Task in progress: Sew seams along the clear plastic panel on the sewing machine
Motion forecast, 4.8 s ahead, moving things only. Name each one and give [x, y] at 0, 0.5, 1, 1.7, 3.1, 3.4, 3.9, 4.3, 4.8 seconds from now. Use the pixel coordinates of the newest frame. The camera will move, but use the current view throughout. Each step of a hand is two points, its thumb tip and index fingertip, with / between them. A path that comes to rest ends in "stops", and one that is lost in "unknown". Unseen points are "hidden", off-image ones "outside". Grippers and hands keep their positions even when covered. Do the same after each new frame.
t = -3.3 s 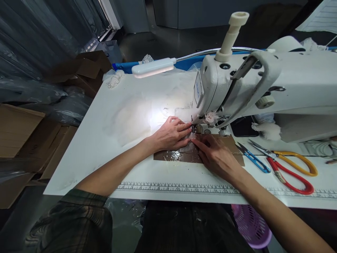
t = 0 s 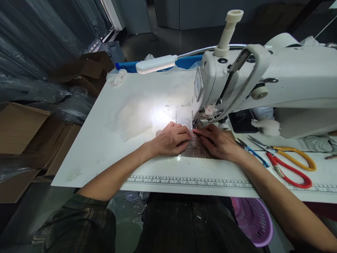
left hand: [189, 143]/[191, 142] [190, 142]/[188, 144] [190, 144]/[189, 144] [190, 144]/[189, 146] [188, 136]/[186, 135] [190, 138]/[190, 134] [190, 134]/[192, 130] stops
right hand: [202, 139]/[193, 130] [201, 139]/[194, 131] [201, 141]/[192, 131] [202, 142]/[193, 134] [203, 149]/[191, 142] [202, 149]/[192, 143] [202, 144]/[193, 139] stops

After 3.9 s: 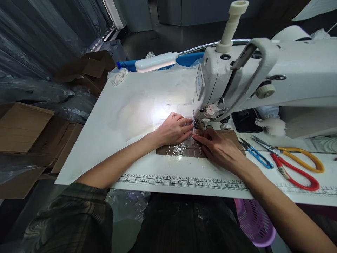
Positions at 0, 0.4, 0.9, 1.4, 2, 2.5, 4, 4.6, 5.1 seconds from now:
left hand: [191, 135]/[193, 130] [192, 137]/[194, 128] [191, 136]/[194, 129] [192, 136]/[194, 129] [192, 137]/[194, 128] [190, 145]/[192, 145] [189, 146]/[191, 137] [192, 143]/[192, 131] [192, 142]/[191, 128]
right hand: [204, 144]/[194, 139] [204, 145]/[194, 137] [204, 145]/[194, 138] [203, 145]/[194, 138] [204, 145]/[194, 138] [204, 144]/[195, 136] [202, 142]/[195, 132] [203, 139]/[197, 132] [212, 127]/[213, 133]

